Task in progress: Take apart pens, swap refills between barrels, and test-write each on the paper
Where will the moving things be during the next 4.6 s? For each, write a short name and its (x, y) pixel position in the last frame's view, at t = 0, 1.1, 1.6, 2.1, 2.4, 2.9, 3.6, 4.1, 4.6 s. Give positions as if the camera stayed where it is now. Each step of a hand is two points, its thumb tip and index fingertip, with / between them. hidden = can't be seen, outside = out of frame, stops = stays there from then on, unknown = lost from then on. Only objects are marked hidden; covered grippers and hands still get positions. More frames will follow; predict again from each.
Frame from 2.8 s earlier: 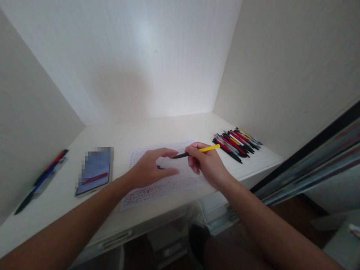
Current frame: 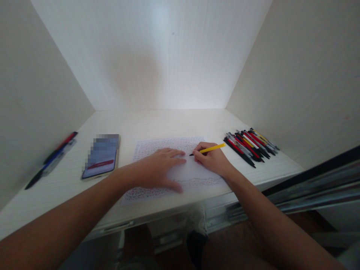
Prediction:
yellow pen with black grip: (208, 150) (208, 150) (209, 149) (208, 150) (209, 149) (215, 146) (193, 148) (192, 149) (187, 150)
small black pen clip cap: (170, 164) (170, 164) (170, 164) (170, 164) (170, 164) (170, 164) (174, 149) (180, 151) (176, 149)
right hand: (195, 153)/(195, 157) (196, 154)/(195, 157) (196, 153)/(196, 157) (197, 153)/(196, 157) (196, 153)/(196, 157) (199, 147)/(200, 153) (195, 149)/(194, 148) (194, 151)/(191, 145) (193, 152)/(190, 154)

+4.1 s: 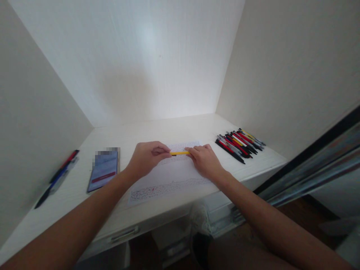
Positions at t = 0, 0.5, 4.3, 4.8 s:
red pen barrel: (70, 158) (70, 158) (184, 139) (181, 131)
blue pen with black grip: (52, 186) (52, 186) (177, 142) (167, 144)
small black pen clip cap: hidden hidden (189, 138) (187, 128)
left hand: (171, 155)/(169, 155) (169, 152)/(168, 152) (177, 144)/(179, 142) (175, 134)/(174, 136)
right hand: (189, 155)/(186, 150) (187, 156)/(185, 158) unknown

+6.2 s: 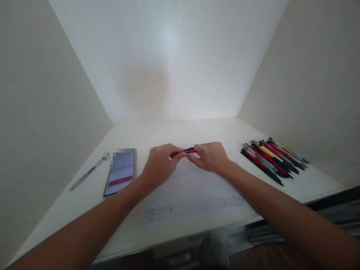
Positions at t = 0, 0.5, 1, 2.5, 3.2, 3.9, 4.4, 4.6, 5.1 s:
red pen barrel: (192, 151) (213, 136) (226, 134) (210, 148) (210, 152) (212, 149) (219, 140) (222, 138) (225, 137)
black pen grip section: hidden hidden (209, 145) (191, 158) (195, 163) (193, 157) (198, 144) (200, 140) (204, 138)
small black pen clip cap: (178, 134) (169, 139) (163, 154) hidden (159, 157) stops
left hand: (184, 152)/(184, 152) (170, 140)/(168, 140) (163, 155)/(160, 160) (190, 162)/(184, 164) (191, 169)/(183, 183) (190, 160)/(185, 171) (142, 172)/(146, 169) (102, 208)/(106, 201) (113, 203)/(114, 188)
right hand: (187, 155)/(198, 154) (209, 134)/(217, 143) (213, 133)/(212, 141) (199, 143)/(201, 163) (197, 151)/(205, 168) (198, 147)/(203, 162) (206, 136)/(208, 150) (210, 133)/(210, 146) (213, 132)/(213, 143)

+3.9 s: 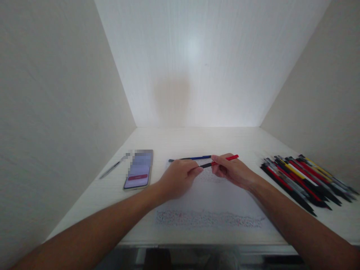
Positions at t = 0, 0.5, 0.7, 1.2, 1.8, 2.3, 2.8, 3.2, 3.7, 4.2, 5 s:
red pen barrel: (226, 160) (234, 152) (238, 149) (241, 149) (242, 148) (240, 150) (230, 156) (222, 160) (222, 160) (224, 160) (211, 159)
black pen grip section: (206, 166) (211, 153) (214, 149) (219, 147) (220, 147) (217, 149) (211, 160) (203, 167) (206, 167) (208, 166) (200, 159)
left hand: (202, 168)/(196, 178) (157, 172)/(161, 171) (121, 199)/(125, 193) (131, 196)/(132, 183) (141, 185)/(136, 167) (145, 181)/(141, 167) (209, 176)/(206, 162) (203, 170)/(197, 171) (203, 165)/(198, 181) (205, 168)/(202, 171) (193, 156)/(194, 162)
right hand: (212, 156)/(215, 172) (221, 146)/(222, 160) (225, 143)/(225, 156) (229, 142)/(228, 154) (230, 142)/(230, 153) (228, 144)/(228, 155) (218, 152)/(218, 163) (211, 159)/(210, 170) (213, 160)/(213, 171) (213, 160)/(218, 176) (213, 160)/(215, 162)

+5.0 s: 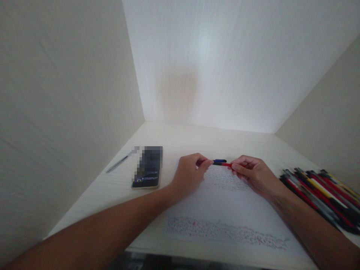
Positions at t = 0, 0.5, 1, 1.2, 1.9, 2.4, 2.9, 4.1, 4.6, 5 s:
red pen barrel: (231, 165) (232, 166) (237, 168) (237, 168) (236, 173) (241, 172) (251, 167) (251, 166) (251, 162) (252, 158)
black pen grip section: (217, 164) (218, 165) (214, 164) (213, 165) (207, 168) (206, 169) (202, 160) (204, 159) (206, 158) (195, 156)
thin pen refill: hidden hidden hidden hidden hidden (218, 170) (216, 160) (217, 160) (221, 157) (234, 163)
left hand: (211, 160)/(210, 166) (213, 165)/(212, 165) (213, 160)/(208, 173) (214, 163)/(210, 170) (217, 168)/(213, 171) (212, 171)/(214, 171) (203, 158)/(207, 162) (209, 160)/(208, 162) (208, 161)/(216, 156) (198, 156)/(199, 158)
right hand: (231, 166)/(232, 168) (231, 163)/(225, 164) (230, 169)/(230, 168) (230, 170)/(230, 167) (228, 171)/(225, 171) (228, 172)/(226, 171) (234, 165)/(230, 164) (235, 161)/(235, 156) (233, 157)/(229, 157) (242, 151)/(239, 158)

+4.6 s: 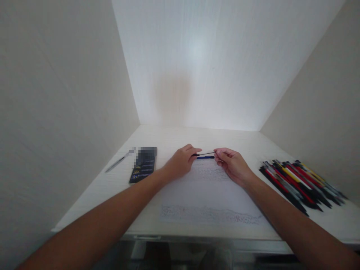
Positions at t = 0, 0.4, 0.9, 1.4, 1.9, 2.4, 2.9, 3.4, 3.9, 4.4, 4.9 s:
red pen barrel: (226, 153) (226, 150) (226, 147) (228, 145) (236, 142) stops
black pen grip section: (195, 154) (186, 153) (184, 153) (184, 154) (181, 155) stops
thin pen refill: (207, 153) (218, 157) (220, 157) (225, 159) (224, 158) (225, 149) (225, 149) (229, 151) (237, 206) (239, 209) (239, 210)
left hand: (196, 156)/(203, 152) (188, 153)/(189, 155) (185, 153)/(185, 155) (185, 153)/(184, 156) (211, 172)/(210, 171) (210, 181)/(207, 178) (210, 183)/(208, 179) (212, 192)/(209, 180) (213, 213)/(211, 179) stops
right hand: (216, 152)/(214, 152) (223, 146)/(223, 153) (226, 146)/(224, 153) (229, 146)/(228, 153) (229, 145)/(229, 151) (220, 149)/(223, 150) (222, 148)/(225, 152) (223, 155)/(223, 156) (223, 218)/(222, 220) (225, 221)/(224, 224) (226, 221)/(224, 224)

